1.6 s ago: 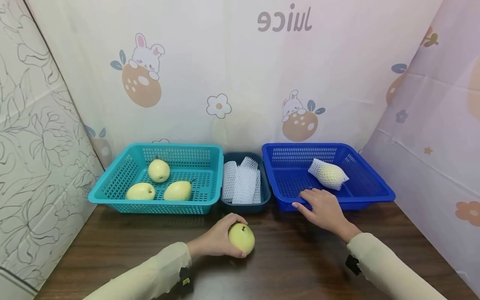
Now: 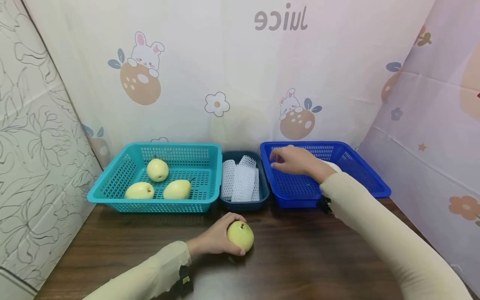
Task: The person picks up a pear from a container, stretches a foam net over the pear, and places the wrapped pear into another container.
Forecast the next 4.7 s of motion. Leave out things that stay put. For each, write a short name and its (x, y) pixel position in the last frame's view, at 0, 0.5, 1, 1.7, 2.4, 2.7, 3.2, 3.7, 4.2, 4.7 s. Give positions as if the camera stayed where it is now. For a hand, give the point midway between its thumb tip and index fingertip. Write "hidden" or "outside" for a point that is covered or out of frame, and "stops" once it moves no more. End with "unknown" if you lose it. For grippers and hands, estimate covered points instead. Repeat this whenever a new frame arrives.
white foam net: (243, 183) (243, 183) (243, 183) (244, 183) (252, 172) (255, 169) (261, 171) (267, 188) (265, 191) (259, 184)
left hand: (252, 238) (253, 238) (252, 237) (253, 238) (253, 238) (253, 238) (253, 239) (252, 239) (252, 237) (243, 202)
right hand: (278, 163) (255, 153) (247, 163) (249, 169) (259, 155) (264, 150) (271, 152) (279, 173) (281, 178) (276, 171)

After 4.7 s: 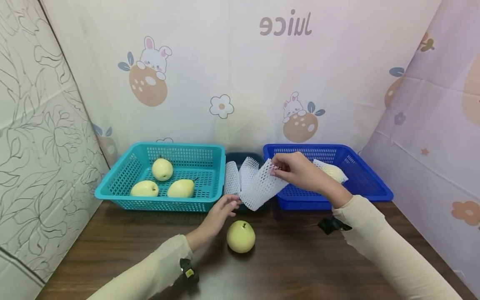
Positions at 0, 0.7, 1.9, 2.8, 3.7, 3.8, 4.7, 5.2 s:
white foam net: (263, 185) (258, 185) (255, 187) (241, 188) (242, 210) (242, 212) (243, 228) (243, 233)
left hand: (246, 203) (245, 187) (249, 185) (245, 187) (242, 200) (242, 202) (239, 215) (239, 219)
right hand: (279, 173) (275, 174) (261, 187) (260, 186) (260, 196) (260, 199) (261, 217) (259, 224)

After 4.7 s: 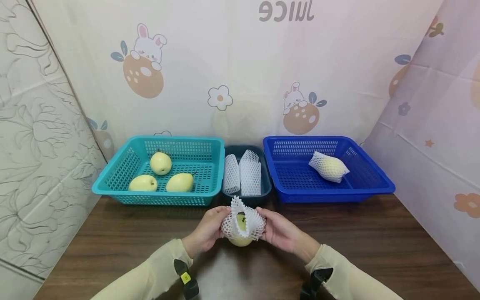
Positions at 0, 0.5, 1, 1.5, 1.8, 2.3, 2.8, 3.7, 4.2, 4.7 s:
yellow pear: (241, 231) (241, 231) (241, 231) (240, 232) (241, 228) (243, 218) (243, 212) (239, 211) (241, 211) (244, 210)
white foam net: (243, 223) (243, 228) (241, 230) (240, 230) (241, 226) (242, 215) (243, 209) (238, 208) (240, 208) (242, 208)
left hand: (239, 210) (239, 214) (236, 218) (233, 219) (233, 214) (236, 207) unknown
right hand: (261, 212) (259, 219) (257, 224) (256, 223) (256, 216) (259, 204) (260, 198) (261, 193) (245, 209) (247, 209)

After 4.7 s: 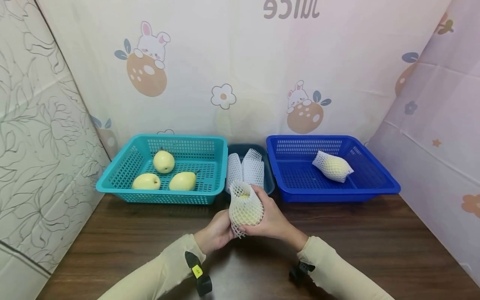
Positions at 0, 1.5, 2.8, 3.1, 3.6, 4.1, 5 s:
yellow pear: (247, 209) (307, 131) (306, 162) (304, 162) (302, 165) (308, 168) (308, 167)
white foam net: (245, 208) (307, 130) (304, 161) (301, 161) (299, 165) (307, 168) (306, 166)
left hand: (250, 204) (217, 195) (214, 200) stops
right hand: (250, 208) (313, 130) (311, 159) (309, 160) (306, 161) (307, 158) (302, 183)

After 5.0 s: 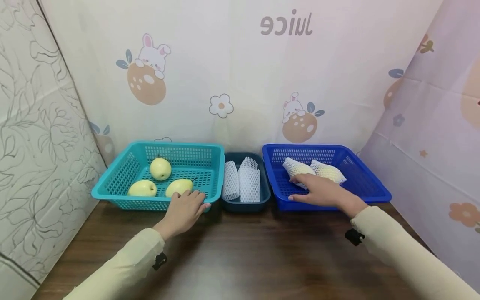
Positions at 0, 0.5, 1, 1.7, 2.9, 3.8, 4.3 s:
yellow pear: (179, 187) (179, 187) (179, 187) (179, 187) (183, 189) (179, 178) (194, 171)
left hand: (213, 206) (213, 205) (213, 206) (203, 180) (194, 189) (191, 179) (207, 173)
right hand: (297, 190) (296, 202) stops

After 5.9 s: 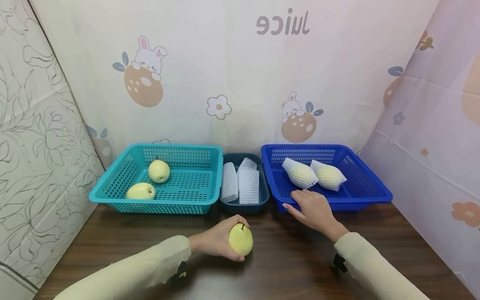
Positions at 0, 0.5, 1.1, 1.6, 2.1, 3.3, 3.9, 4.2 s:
right hand: (296, 205) (296, 205) (295, 200) (287, 169) (261, 150) (252, 169) (251, 170) (252, 162)

